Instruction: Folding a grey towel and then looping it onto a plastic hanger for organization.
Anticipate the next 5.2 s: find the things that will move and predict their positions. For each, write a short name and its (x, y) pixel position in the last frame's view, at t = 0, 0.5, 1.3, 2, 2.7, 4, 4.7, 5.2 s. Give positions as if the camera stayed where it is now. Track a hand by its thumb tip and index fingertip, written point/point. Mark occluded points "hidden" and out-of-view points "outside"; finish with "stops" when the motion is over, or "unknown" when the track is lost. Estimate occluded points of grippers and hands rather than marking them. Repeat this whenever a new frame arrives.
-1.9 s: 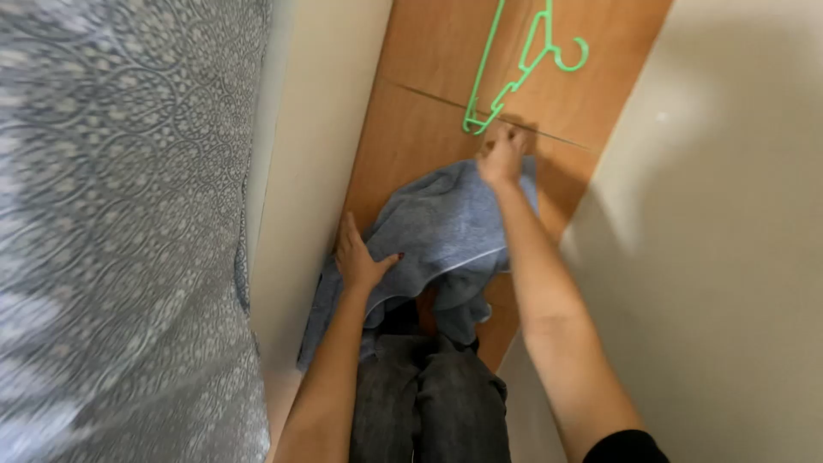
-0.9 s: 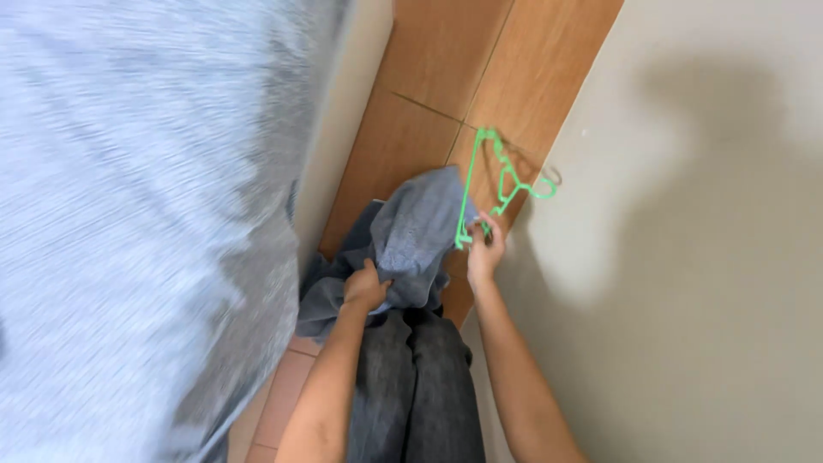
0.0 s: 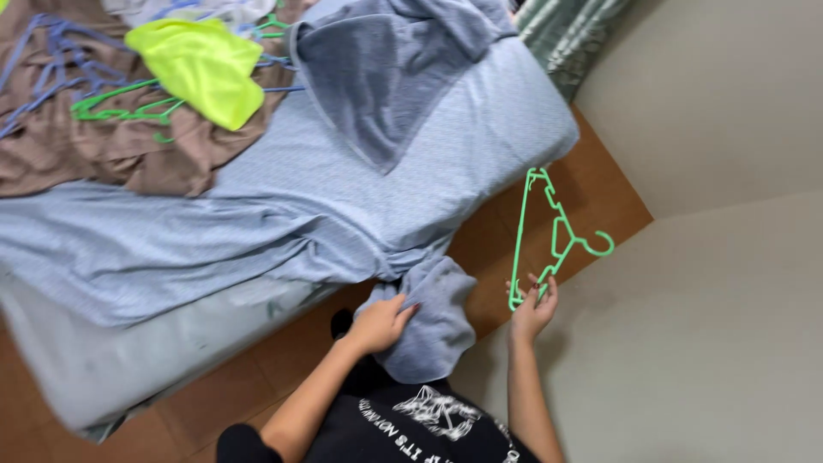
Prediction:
grey towel with white trim: (427, 319) (347, 268) (312, 188) (309, 177) (283, 173) (332, 200) (331, 208) (318, 185)
green plastic hanger: (550, 238) (486, 159) (346, 82) stops
left hand: (416, 313)/(403, 310) (295, 220)/(320, 213) (354, 283)/(332, 291) (354, 257)/(357, 261) (232, 244)/(256, 210) (406, 299)/(392, 303) (422, 287)/(411, 294) (275, 318)/(262, 323)
right hand: (537, 286)/(551, 276) (494, 213)/(506, 196) (413, 231)/(418, 231) (404, 267)/(410, 266) (386, 230)/(390, 236) (457, 230)/(465, 226) (463, 206)/(473, 202) (383, 19)/(383, 8)

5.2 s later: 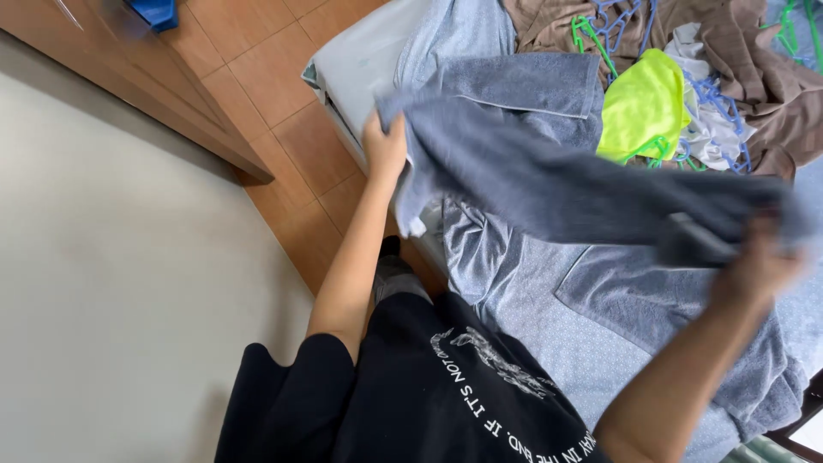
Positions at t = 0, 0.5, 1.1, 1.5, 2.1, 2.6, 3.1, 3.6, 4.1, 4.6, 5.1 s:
grey towel with white trim: (540, 167) (510, 186) (573, 165) (530, 163) (530, 181) (513, 154) (513, 153) (592, 139) (497, 181) (496, 161) (499, 156)
left hand: (407, 135)/(400, 123) (408, 274)/(407, 273) (471, 89)/(461, 76) (431, 242)/(429, 224) (446, 186)/(450, 188) (471, 289)/(472, 261) (470, 252)/(482, 244) (369, 156)/(384, 144) (383, 267)/(382, 278) (477, 234)/(479, 220) (500, 270)/(491, 267)
right hand: (719, 222)/(728, 220) (521, 316)/(525, 322) (747, 233)/(741, 210) (524, 306)/(542, 305) (637, 239)/(639, 226) (486, 267)/(480, 270) (516, 263)/(522, 262) (696, 301)/(720, 306) (542, 313)/(543, 330) (577, 246)/(563, 244) (527, 248)/(522, 253)

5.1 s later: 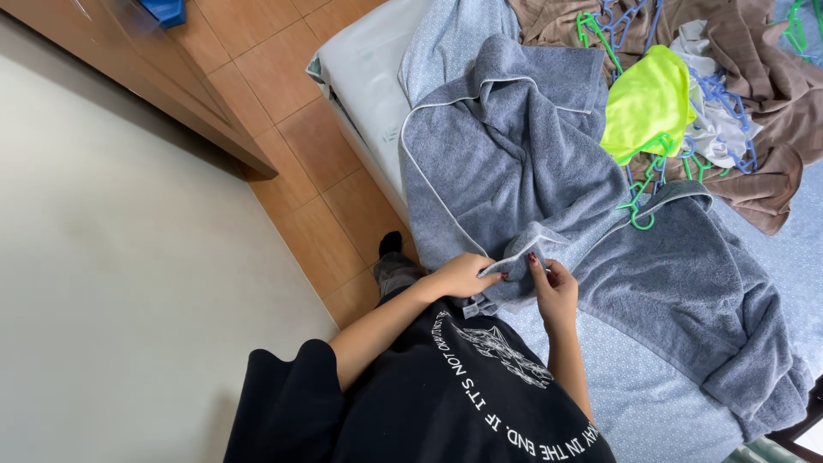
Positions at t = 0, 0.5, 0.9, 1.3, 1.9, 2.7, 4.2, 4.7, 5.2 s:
grey towel with white trim: (508, 167) (509, 159) (504, 153) (512, 152) (517, 169) (510, 172) (540, 170) (529, 137) (508, 150)
left hand: (507, 282)/(498, 277) (494, 249)/(485, 254) (502, 271)/(503, 253) (497, 280)/(491, 267) (492, 250)/(496, 235) (491, 260)/(494, 234) (521, 198)/(517, 188) (460, 135)/(454, 130) (437, 201)/(433, 195)
right hand: (535, 260)/(530, 265) (486, 280)/(502, 250) (503, 275)/(508, 259) (500, 282)/(508, 271) (554, 270)/(556, 266) (501, 267)/(513, 248) (510, 279)/(520, 269) (471, 274)/(480, 279) (509, 283)/(505, 299)

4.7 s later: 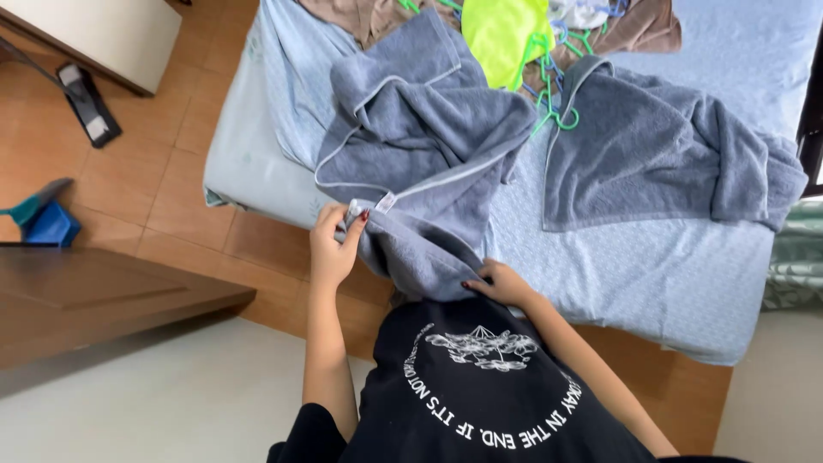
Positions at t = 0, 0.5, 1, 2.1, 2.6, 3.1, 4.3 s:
grey towel with white trim: (424, 154) (419, 153) outside (439, 162) (430, 182) (434, 200) (402, 160)
left hand: (365, 216)/(358, 213) (395, 242)/(388, 238) outside (397, 277)/(398, 275) (383, 284)/(373, 277) (392, 302)/(389, 310) (374, 340)/(375, 340)
right hand: (466, 287)/(477, 283) (503, 255)/(510, 270) outside (492, 294)/(493, 294) (482, 277)/(483, 279) (408, 258)/(387, 242) (368, 179)/(364, 174)

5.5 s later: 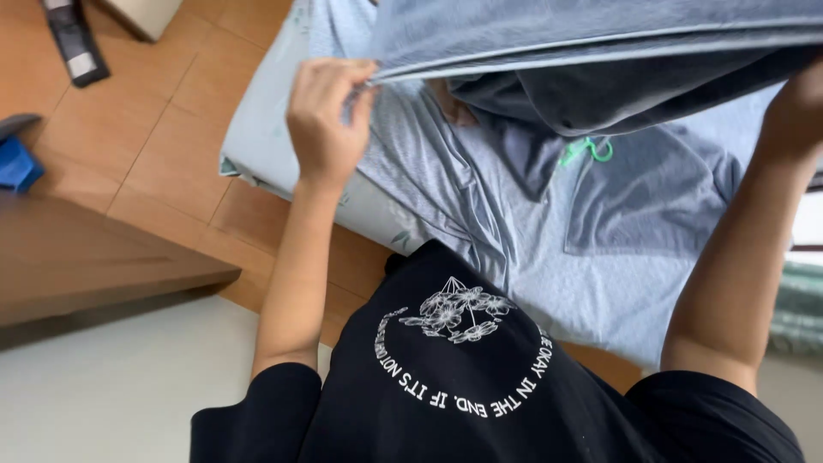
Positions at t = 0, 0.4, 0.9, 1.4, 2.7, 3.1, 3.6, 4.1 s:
grey towel with white trim: (592, 64) (466, 158) (444, 178) (441, 187) (446, 191) (450, 185) (448, 179) (445, 161)
left hand: (380, 100)/(377, 87) (340, 200)/(342, 195) (348, 227)/(337, 221) (376, 232)/(373, 237) (359, 228)/(363, 229) (338, 201)/(343, 201) (334, 189)/(339, 190) (291, 172)/(297, 171)
right hand: (807, 63)/(793, 57) (508, 261)/(509, 251) (485, 268)/(487, 261) (479, 271)/(481, 266) (459, 251)/(469, 248) (505, 261)/(505, 262) (481, 245)/(464, 249) (494, 204)/(476, 200)

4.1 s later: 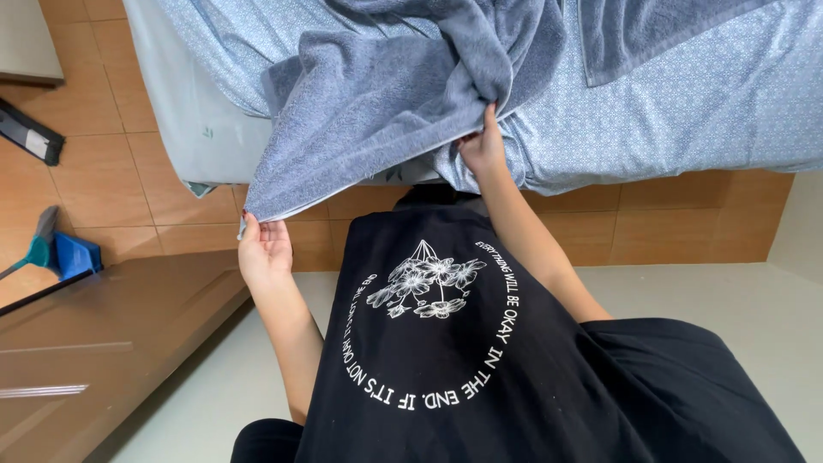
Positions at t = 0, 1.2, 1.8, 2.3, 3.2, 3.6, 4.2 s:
grey towel with white trim: (405, 90) (463, 65) (435, 75) (420, 30) (420, 65) (405, 65) (402, 56)
left hand: (248, 216)/(254, 209) (247, 156)/(253, 148) (274, 189)/(277, 185) (199, 70)/(211, 65) (274, 159)/(279, 161) (275, 168)/(274, 168) (244, 146)/(248, 151)
right hand: (493, 104)/(469, 104) (666, 44)/(639, 22) (595, 70)/(560, 70) outside (565, 122)/(551, 126) (577, 99)/(561, 114) (595, 78)/(577, 99)

